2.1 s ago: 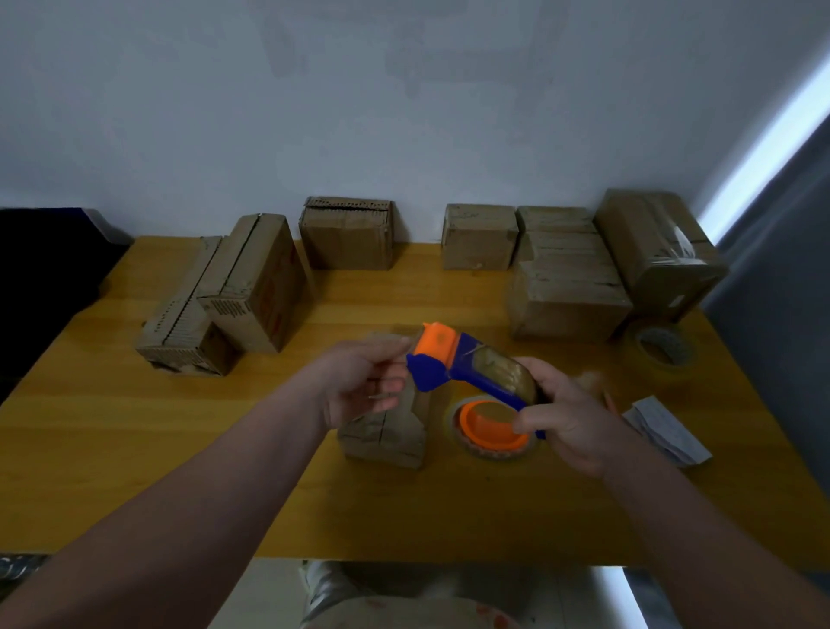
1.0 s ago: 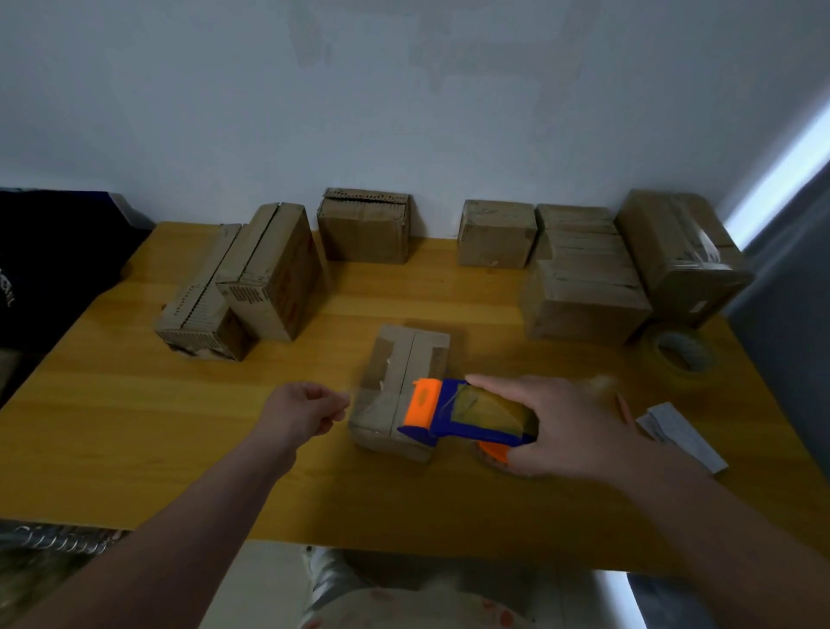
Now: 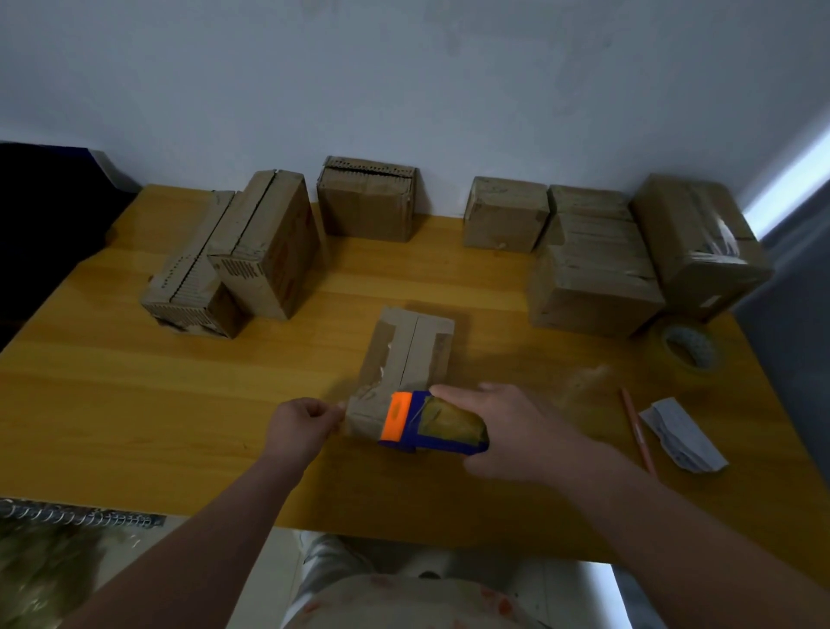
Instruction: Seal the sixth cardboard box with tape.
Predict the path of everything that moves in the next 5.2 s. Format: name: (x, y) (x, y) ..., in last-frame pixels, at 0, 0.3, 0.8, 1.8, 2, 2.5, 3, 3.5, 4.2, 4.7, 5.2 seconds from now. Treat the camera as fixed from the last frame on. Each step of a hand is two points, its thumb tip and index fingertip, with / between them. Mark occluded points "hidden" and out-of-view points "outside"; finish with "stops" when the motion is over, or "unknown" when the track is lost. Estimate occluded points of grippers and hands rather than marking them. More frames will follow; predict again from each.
blue and orange tape dispenser: (438, 423) (439, 422) (440, 424) (503, 450) (493, 447) (504, 456) (519, 454) (541, 415) (582, 426) stops
small taped cardboard box: (405, 368) (405, 368) (413, 379) (463, 399) (456, 397) (438, 407) (437, 418) (439, 424) (487, 486) (515, 460) (506, 436)
left hand: (343, 401)/(339, 428) (343, 403)/(340, 425) (372, 432)/(355, 365) (362, 446)/(384, 373) (361, 443)/(384, 373) (375, 424)/(393, 369) (373, 423)/(391, 370) (346, 462)/(364, 442) (407, 346)/(408, 351) (419, 372)/(429, 354) (438, 418)/(433, 379)
right hand: (459, 452)/(425, 372) (460, 453)/(427, 373) (460, 454)/(427, 373) (515, 476)/(488, 396) (507, 468)/(480, 393) (506, 455)/(481, 412) (503, 460)/(509, 402) (562, 451)/(530, 387) (446, 455)/(466, 350) (433, 436)/(467, 356) (465, 456)/(478, 357)

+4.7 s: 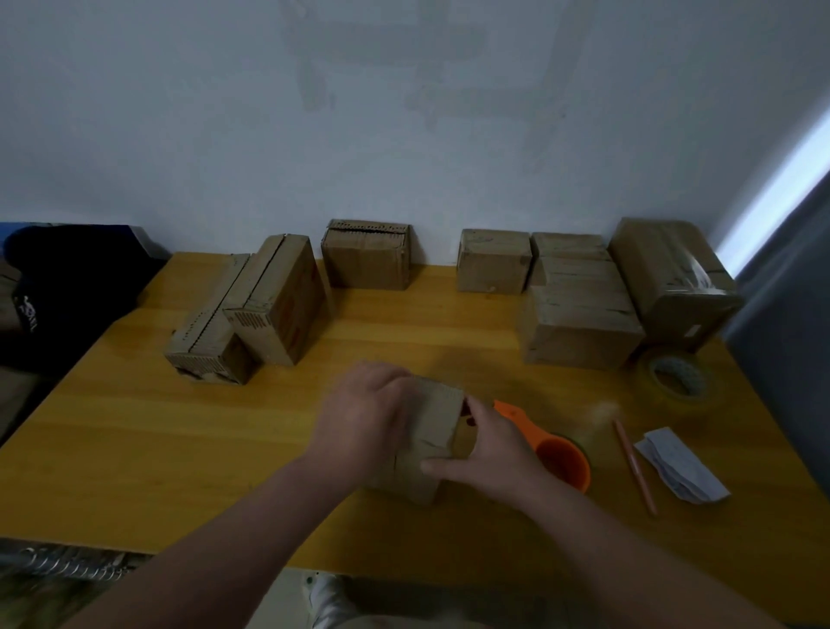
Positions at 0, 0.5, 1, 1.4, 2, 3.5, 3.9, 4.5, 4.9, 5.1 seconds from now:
small taped cardboard box: (420, 438) (414, 435) (410, 434) (408, 431) (403, 435) (393, 439) (389, 440) (403, 435) stops
left hand: (402, 403)/(411, 387) (421, 446)/(418, 411) (423, 441)/(421, 410) (421, 443)/(420, 407) (405, 429)/(400, 409) (384, 383)/(384, 390) (371, 339)/(371, 370) (378, 445)/(389, 400) (367, 439)/(387, 397) (369, 439)/(389, 396)
right hand: (418, 465)/(452, 390) (446, 481)/(457, 388) (445, 413)/(449, 390) (432, 391)/(438, 401) (416, 434)/(409, 398) (410, 435)/(408, 384) (407, 437)/(421, 353) (409, 448)/(429, 376) (419, 472)/(425, 381) (434, 499)/(437, 397)

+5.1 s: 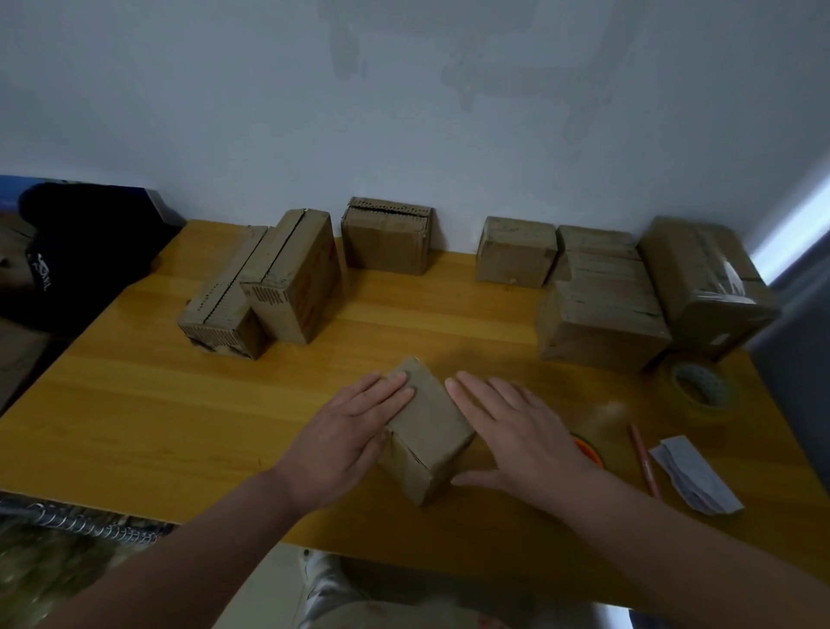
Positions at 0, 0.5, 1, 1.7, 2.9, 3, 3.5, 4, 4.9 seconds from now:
blue and orange tape dispenser: (586, 453) (586, 453) (586, 453) (586, 453) (530, 446) (531, 446) (473, 407) (500, 403) (480, 424)
small taped cardboard box: (423, 428) (419, 427) (413, 432) (419, 435) (402, 419) (386, 417) (392, 415) (424, 405) (429, 400)
left hand: (387, 427)/(409, 385) (384, 427)/(408, 387) (383, 426)/(405, 391) (382, 428)/(403, 387) (381, 439)/(375, 337) (354, 432)/(366, 338) (350, 385)/(354, 345) (394, 434)/(423, 400) (414, 383)/(418, 401)
right hand: (450, 492)/(457, 389) (449, 477)/(445, 341) (442, 469)/(401, 350) (464, 486)/(425, 385) (525, 468)/(544, 446) (542, 471)/(552, 442) (504, 392)/(497, 378) (500, 431)/(519, 376) (496, 470)/(487, 388)

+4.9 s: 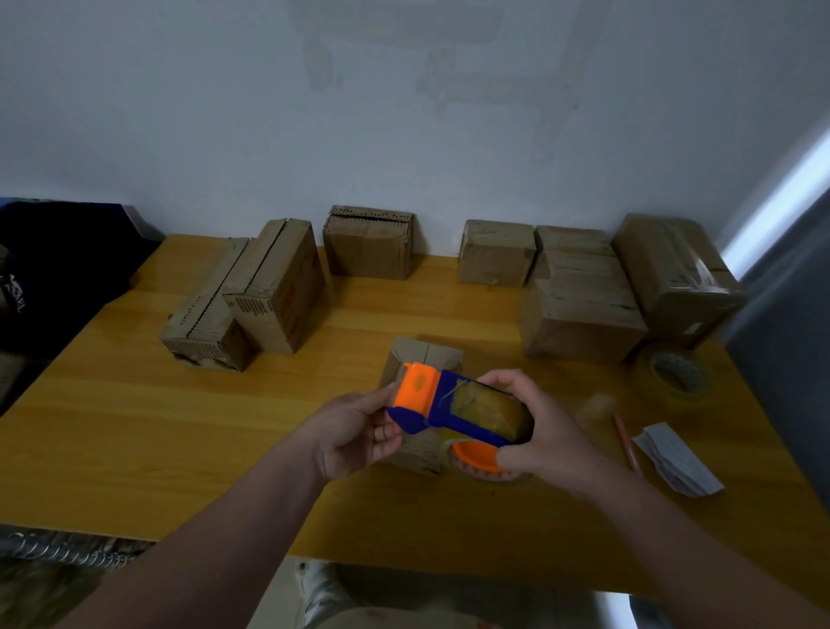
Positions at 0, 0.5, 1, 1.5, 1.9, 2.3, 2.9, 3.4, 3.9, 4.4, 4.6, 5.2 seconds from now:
blue and orange tape dispenser: (464, 418) (474, 439) (504, 465) (497, 463) (495, 464) (495, 466) (478, 466) (472, 462) (494, 471) (478, 472) (477, 480) (546, 422)
left hand: (401, 385)/(406, 402) (368, 405)/(369, 416) (350, 419)/(345, 446) (353, 423)/(352, 451) (359, 426)/(360, 444) (342, 409)/(337, 399) (392, 444)/(371, 391) (386, 478)/(407, 405) (388, 476)/(412, 406) (386, 457)/(408, 402) (383, 450)/(409, 400) (352, 458)/(373, 437)
right hand: (485, 464)/(472, 385) (494, 484)/(473, 399) (521, 505)/(497, 433) (520, 505)/(494, 435) (512, 508)/(494, 436) (511, 506)/(496, 436) (489, 501)/(480, 434) (480, 497)/(469, 426) (506, 506)/(486, 439) (482, 480)/(468, 440) (477, 481)/(469, 449) (562, 456)/(522, 409)

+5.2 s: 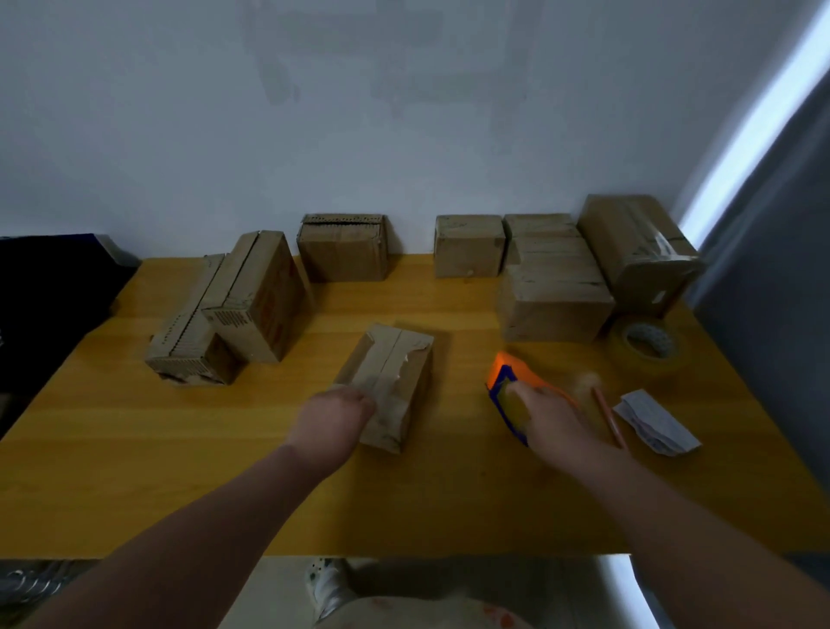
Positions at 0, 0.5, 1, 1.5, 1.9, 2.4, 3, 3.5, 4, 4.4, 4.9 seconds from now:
blue and orange tape dispenser: (521, 396) (528, 416) (535, 412) stops
small taped cardboard box: (386, 385) (395, 440) (423, 430) (423, 427) (422, 424) (422, 424) (403, 425) (406, 429) (399, 435) (401, 435) (405, 438)
left hand: (342, 452)/(360, 430) (394, 367)/(400, 371) (427, 431)/(431, 415) (433, 445)/(429, 407) (431, 455)/(429, 409) (429, 453)/(428, 408) (393, 413)/(363, 386) (394, 409)/(389, 370) (383, 386)/(384, 381) (379, 366)/(374, 390) (410, 418)/(418, 379)
right hand: (542, 428)/(501, 388) (480, 436)/(471, 390) (473, 417)/(462, 370) (477, 410)/(441, 370) (433, 391)/(436, 372) (436, 366)/(453, 390) (421, 418)/(415, 387) (419, 418)/(410, 382) (419, 415)/(405, 393) (421, 416)/(412, 394) (422, 419)/(432, 360)

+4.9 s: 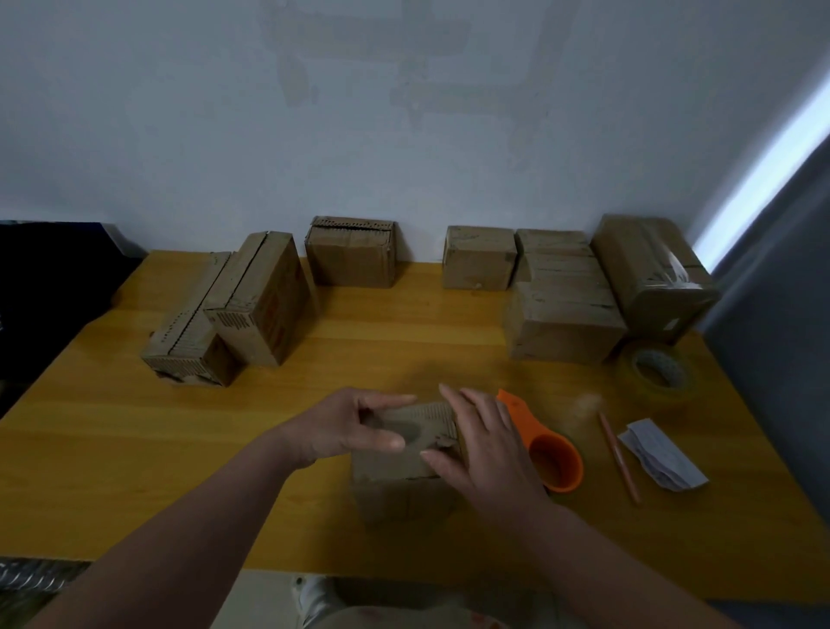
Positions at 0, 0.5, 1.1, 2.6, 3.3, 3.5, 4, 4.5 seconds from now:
small taped cardboard box: (405, 462) (397, 465) (397, 466) (382, 460) (392, 381) (408, 312) (452, 277) (459, 276)
left hand: (412, 444)/(422, 400) (376, 521)/(401, 397) (378, 493)/(414, 430) (358, 474)/(385, 450) (343, 406)/(345, 392) (337, 367)/(345, 353) (321, 313)/(328, 310) (326, 284)/(336, 283)
right hand: (424, 445)/(437, 381) (423, 444)/(440, 374) (416, 493)/(406, 366) (400, 499)/(384, 387) (412, 418)/(406, 342) (419, 355)/(417, 292) (426, 305)/(416, 276) (431, 308)/(424, 296)

